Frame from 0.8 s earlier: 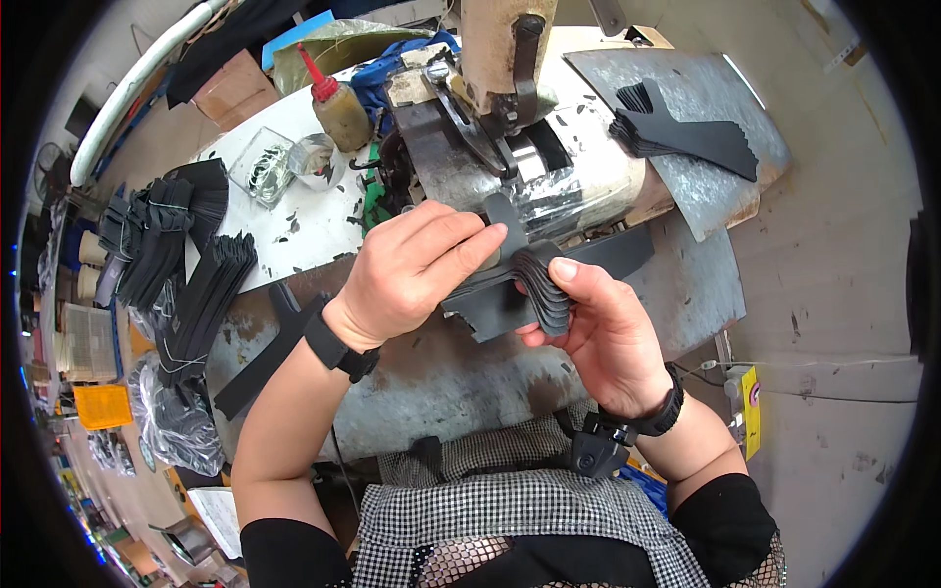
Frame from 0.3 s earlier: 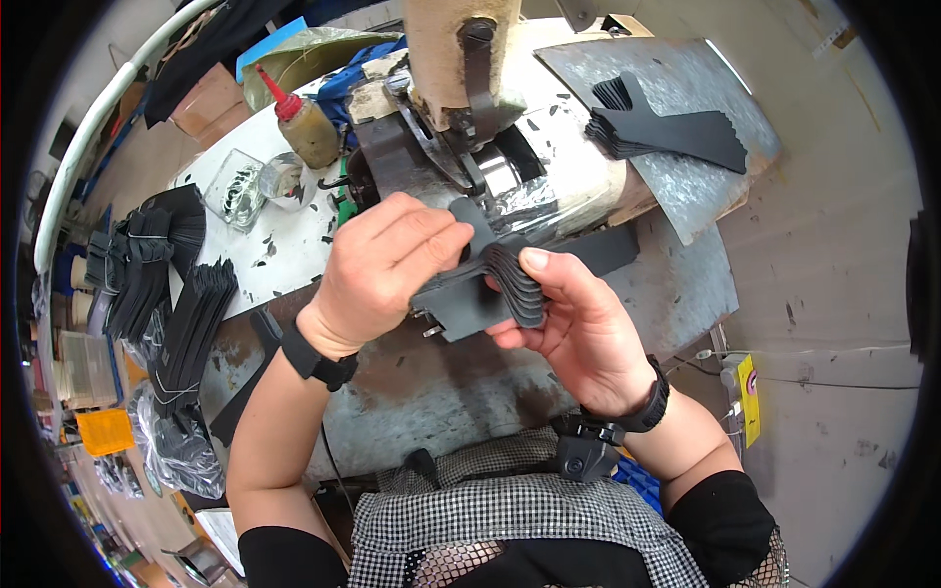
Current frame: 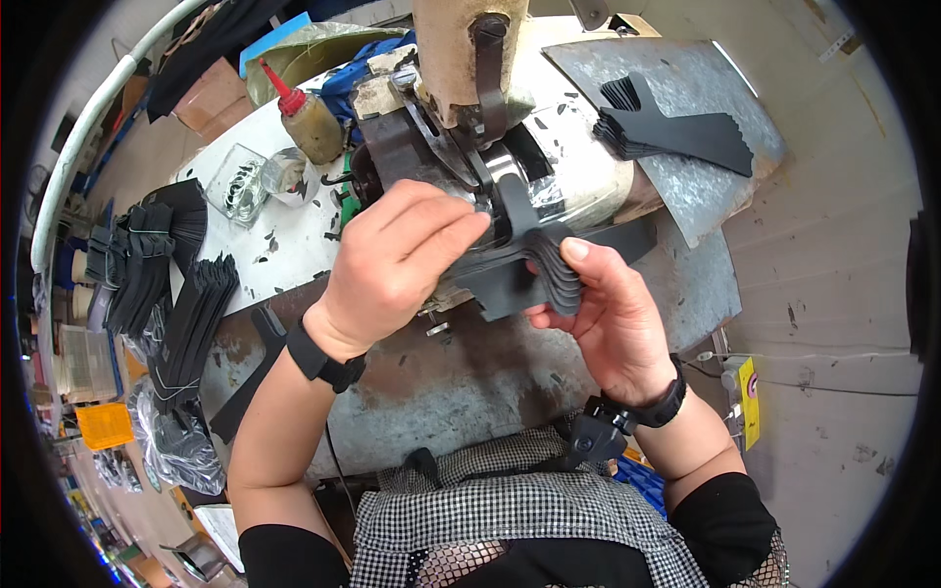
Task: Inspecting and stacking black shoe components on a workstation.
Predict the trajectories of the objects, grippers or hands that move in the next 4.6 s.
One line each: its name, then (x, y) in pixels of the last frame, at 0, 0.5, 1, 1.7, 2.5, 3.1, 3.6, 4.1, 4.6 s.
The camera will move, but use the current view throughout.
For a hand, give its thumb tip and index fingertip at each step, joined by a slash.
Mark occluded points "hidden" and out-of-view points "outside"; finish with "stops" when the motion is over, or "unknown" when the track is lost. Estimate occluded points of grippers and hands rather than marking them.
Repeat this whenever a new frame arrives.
stack of black shoe components: (538, 254) (529, 283) (530, 259) (514, 288) (531, 300) (517, 259) (527, 296) (514, 264) (548, 283)
left hand: (453, 246)/(478, 210) (465, 285)/(504, 233) (459, 258)/(483, 227) (444, 279)/(481, 232) (490, 299)/(541, 239) (447, 251)/(473, 217) (476, 270)/(516, 224) (443, 255)/(472, 223) (474, 265)/(519, 206)
right hand: (571, 240)/(537, 262) (552, 262)/(518, 289) (565, 231)/(526, 251) (541, 259)/(511, 294) (569, 289)/(532, 306) (543, 237)/(516, 263) (556, 291)/(526, 304) (533, 252)/(513, 273) (577, 270)/(551, 290)

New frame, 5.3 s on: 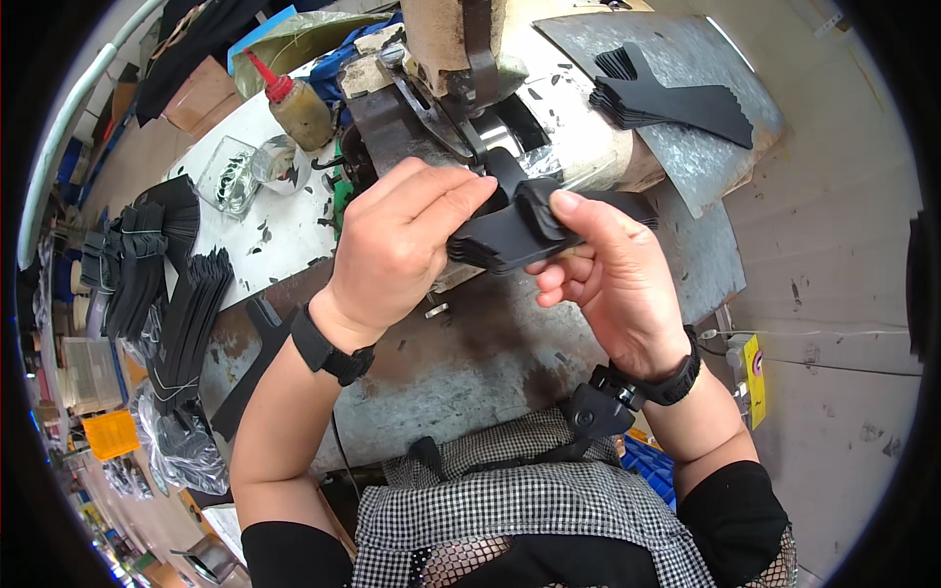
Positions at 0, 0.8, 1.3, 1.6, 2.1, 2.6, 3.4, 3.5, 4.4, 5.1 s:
stack of black shoe components: (535, 220) (517, 223) (534, 261) (509, 239) (526, 217) (542, 288) (498, 226) (509, 224) (495, 228) (601, 278)
left hand: (452, 211)/(481, 181) (445, 215)/(475, 183) (477, 261)/(520, 204) (441, 230)/(471, 197) (444, 211)/(475, 177) (483, 261)/(511, 180) (442, 218)/(469, 189) (450, 218)/(480, 187) (444, 236)/(474, 191) (583, 371)/(573, 255)
right hand: (564, 195)/(537, 223) (544, 196)/(521, 220) (564, 245)/(543, 253) (528, 226)/(516, 238) (553, 203)/(535, 215) (562, 288)/(546, 280) (525, 205)/(512, 213) (536, 207)/(523, 214) (530, 203)/(503, 206) (533, 393)/(531, 377)

